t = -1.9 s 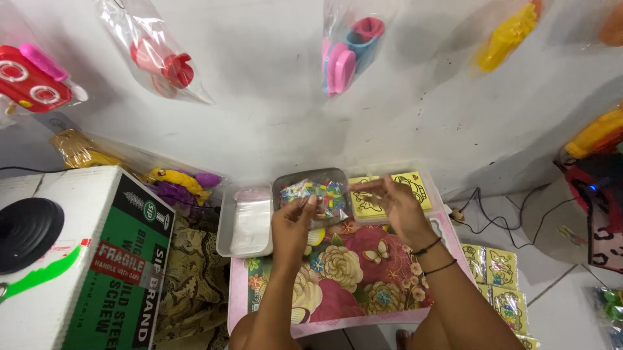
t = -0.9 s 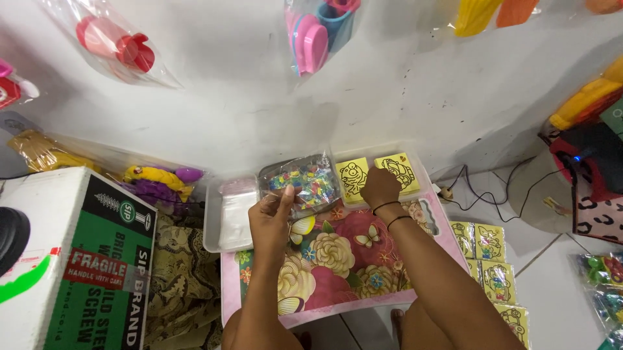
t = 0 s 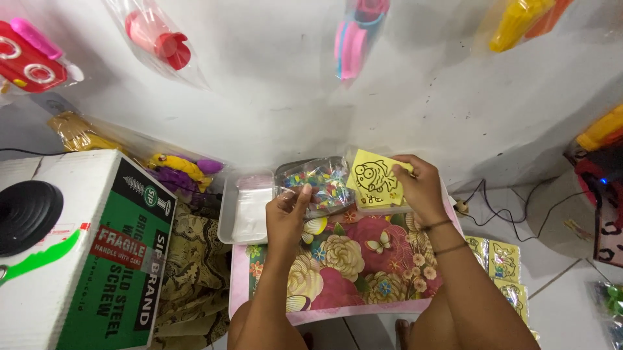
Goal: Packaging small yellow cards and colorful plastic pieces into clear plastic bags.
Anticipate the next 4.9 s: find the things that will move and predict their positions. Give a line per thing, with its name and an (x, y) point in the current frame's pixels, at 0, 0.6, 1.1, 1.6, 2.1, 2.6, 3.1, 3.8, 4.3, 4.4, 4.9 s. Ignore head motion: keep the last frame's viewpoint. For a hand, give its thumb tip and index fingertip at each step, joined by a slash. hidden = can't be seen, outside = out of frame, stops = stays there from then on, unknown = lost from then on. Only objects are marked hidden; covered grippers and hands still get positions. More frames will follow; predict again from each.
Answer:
clear plastic bag: (313, 182) (316, 183) (317, 193) (319, 194) (335, 193) (342, 190) (343, 190) (339, 192) (335, 191) (329, 188) (281, 166)
yellow card with fish drawing: (376, 176) (385, 179) (376, 191) (372, 191) (361, 193) (344, 192) (340, 193) (329, 196) (323, 194) (317, 192) (266, 176)
left hand: (308, 187)/(316, 190) (308, 189)/(315, 198) (315, 191)/(319, 194) (322, 194)/(325, 193) (336, 202)/(333, 200) (327, 206)/(326, 198) (327, 208)/(322, 189) (322, 205)/(321, 194) (309, 200)/(311, 190) (302, 198)/(304, 187) (258, 188)/(258, 177)
right hand: (397, 169)/(391, 158) (403, 165)/(397, 158) (393, 172)/(383, 167) (392, 172)/(383, 168) (373, 183)/(387, 163) (371, 179)/(375, 169) (369, 185)/(373, 175) (362, 188)/(359, 180) (371, 179)/(360, 181) (371, 178)/(361, 180) (339, 208)/(337, 202)

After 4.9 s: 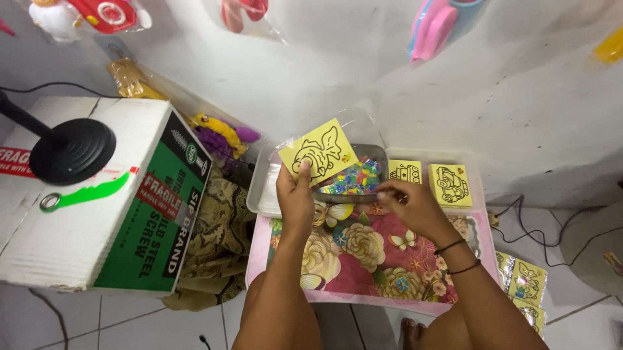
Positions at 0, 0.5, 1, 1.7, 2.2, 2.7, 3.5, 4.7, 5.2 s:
clear plastic bag: (328, 146) (337, 150) (341, 151) (335, 154) (337, 154) stops
yellow card with fish drawing: (319, 152) (327, 156) (331, 156) (330, 157) (331, 158) stops
left hand: (302, 164)/(303, 153) (308, 167)/(310, 156) (310, 168)/(315, 157) (314, 167)/(319, 159) (314, 167)/(319, 158) (317, 168)/(319, 156) stops
right hand: (381, 198)/(378, 192) (330, 235)/(331, 229) (331, 227)/(332, 224) (328, 225)/(334, 224) (334, 214)/(333, 216) (360, 221)/(357, 224) (358, 231)/(352, 224) stops

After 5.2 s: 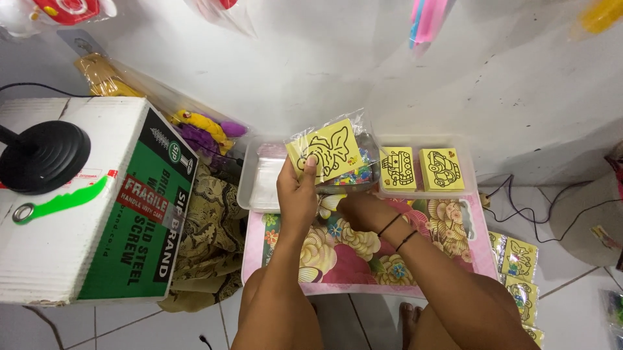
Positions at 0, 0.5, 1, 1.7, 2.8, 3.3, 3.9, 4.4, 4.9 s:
clear plastic bag: (328, 149) (328, 148) (328, 148) (330, 150) (335, 153) (362, 166) (365, 167) (379, 179) (381, 181)
yellow card with fish drawing: (324, 152) (324, 152) (324, 152) (325, 153) (329, 155) (352, 168) (352, 169) (365, 179) (366, 181)
left hand: (308, 162)/(309, 146) (309, 162)/(311, 147) (309, 162)/(311, 148) (309, 163)/(311, 149) (310, 163)/(311, 152) (336, 167)/(340, 166) (333, 167)/(338, 169) (351, 179)/(351, 173) (357, 184)/(353, 174)
right hand: (353, 222)/(349, 216) (355, 216)/(350, 212) (357, 219)/(351, 211) (353, 222)/(349, 216) (380, 167)/(377, 160) (418, 155)/(414, 153) (418, 158)/(416, 153) (392, 178)/(393, 168) (400, 175)/(394, 175)

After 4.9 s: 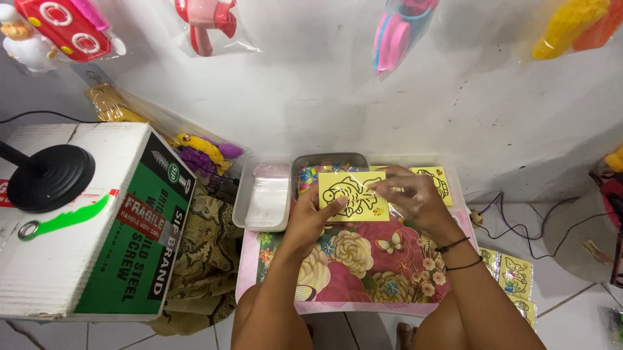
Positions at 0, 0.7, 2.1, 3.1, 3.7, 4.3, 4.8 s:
clear plastic bag: (367, 196) (364, 194) (360, 192) (299, 163) (308, 163) stops
yellow card with fish drawing: (353, 196) (351, 194) (347, 193) (290, 169) (300, 169) stops
left hand: (345, 200)/(342, 190) (340, 196)/(338, 189) (341, 201)/(335, 189) (288, 177)/(279, 170) (297, 178)/(288, 168) stops
right hand: (383, 190)/(378, 190) (377, 190)/(370, 194) (387, 184)/(378, 192) (376, 190)/(386, 191) (357, 201)/(353, 200) (343, 213)/(345, 200) (356, 205)/(344, 200)

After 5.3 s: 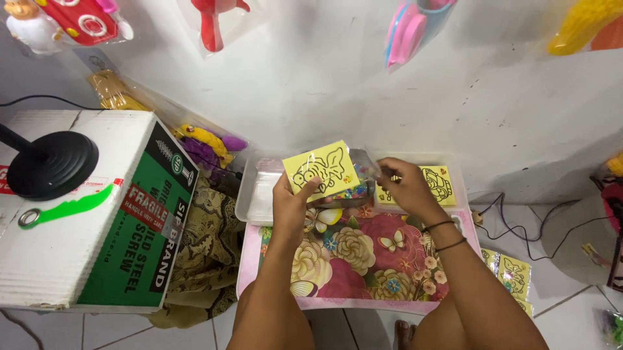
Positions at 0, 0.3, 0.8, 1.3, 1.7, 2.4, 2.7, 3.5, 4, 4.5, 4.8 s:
clear plastic bag: (328, 170) (342, 177) (343, 178) (363, 189) (368, 192) (371, 198) (367, 200) (370, 204) (378, 206) stops
yellow card with fish drawing: (321, 171) (333, 178) (335, 178) (351, 190) (356, 194) (362, 198) (355, 199) (358, 204) (365, 205) stops
small bunch of colorful plastic pieces: hidden (385, 167) (400, 164) (377, 179) (382, 179) (371, 188) (365, 189) (355, 194) stops
left hand: (317, 180)/(310, 171) (328, 186)/(321, 174) (328, 187)/(323, 175) (344, 198)/(340, 186) (349, 201)/(345, 189) (350, 202)/(346, 194) (352, 196)/(346, 190) (357, 201)/(350, 198) (356, 203)/(354, 208) (352, 202)/(354, 211) (353, 202)/(353, 215)
right hand: (377, 177)/(371, 168) (401, 176)/(394, 154) (415, 167)/(409, 157) (391, 182)/(399, 169) (387, 183)/(401, 165) (376, 193)/(383, 190) (379, 196)/(380, 194) (376, 195)/(376, 196) (374, 200)/(379, 201) stops

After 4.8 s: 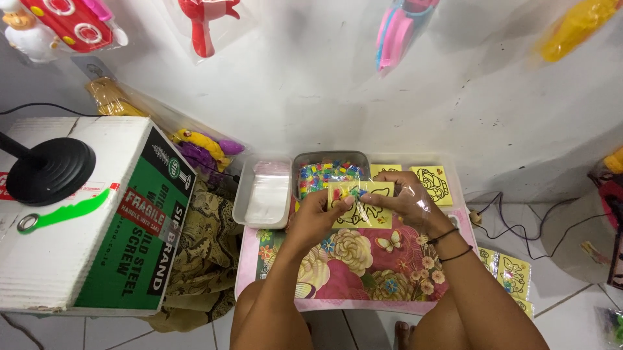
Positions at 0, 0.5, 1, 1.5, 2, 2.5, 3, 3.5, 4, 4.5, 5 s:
clear plastic bag: (372, 204) (372, 205) (339, 177) (344, 165) (356, 181) (344, 180) (337, 185) (347, 187) (348, 189) (348, 195) (350, 195)
yellow card with fish drawing: (359, 204) (359, 205) (333, 180) (339, 171) (356, 190) (345, 188) (338, 192) (346, 198) (348, 200) stops
small bunch of colorful plastic pieces: (348, 193) (347, 195) (320, 176) (323, 174) (348, 202) (337, 198) (331, 198) (339, 205) (340, 207) (340, 214) (343, 214)
left hand: (346, 200)/(346, 213) (348, 199)/(348, 210) (319, 179)/(322, 186) (327, 179)/(335, 185) (335, 194)/(332, 179) (336, 194)/(331, 177) (347, 199)/(326, 176) (358, 206)/(339, 179) (360, 204)/(341, 178) (326, 183)/(315, 163) (328, 183)/(331, 169)
right hand: (364, 197)/(373, 199) (365, 199)/(377, 201) (413, 153)/(400, 175) (366, 180)/(365, 178) (381, 179)/(376, 176) (370, 197)/(365, 177) (360, 204)/(358, 186) (374, 182)/(373, 159) (371, 190)/(381, 142) (369, 191)/(362, 169) (372, 191)/(367, 172)

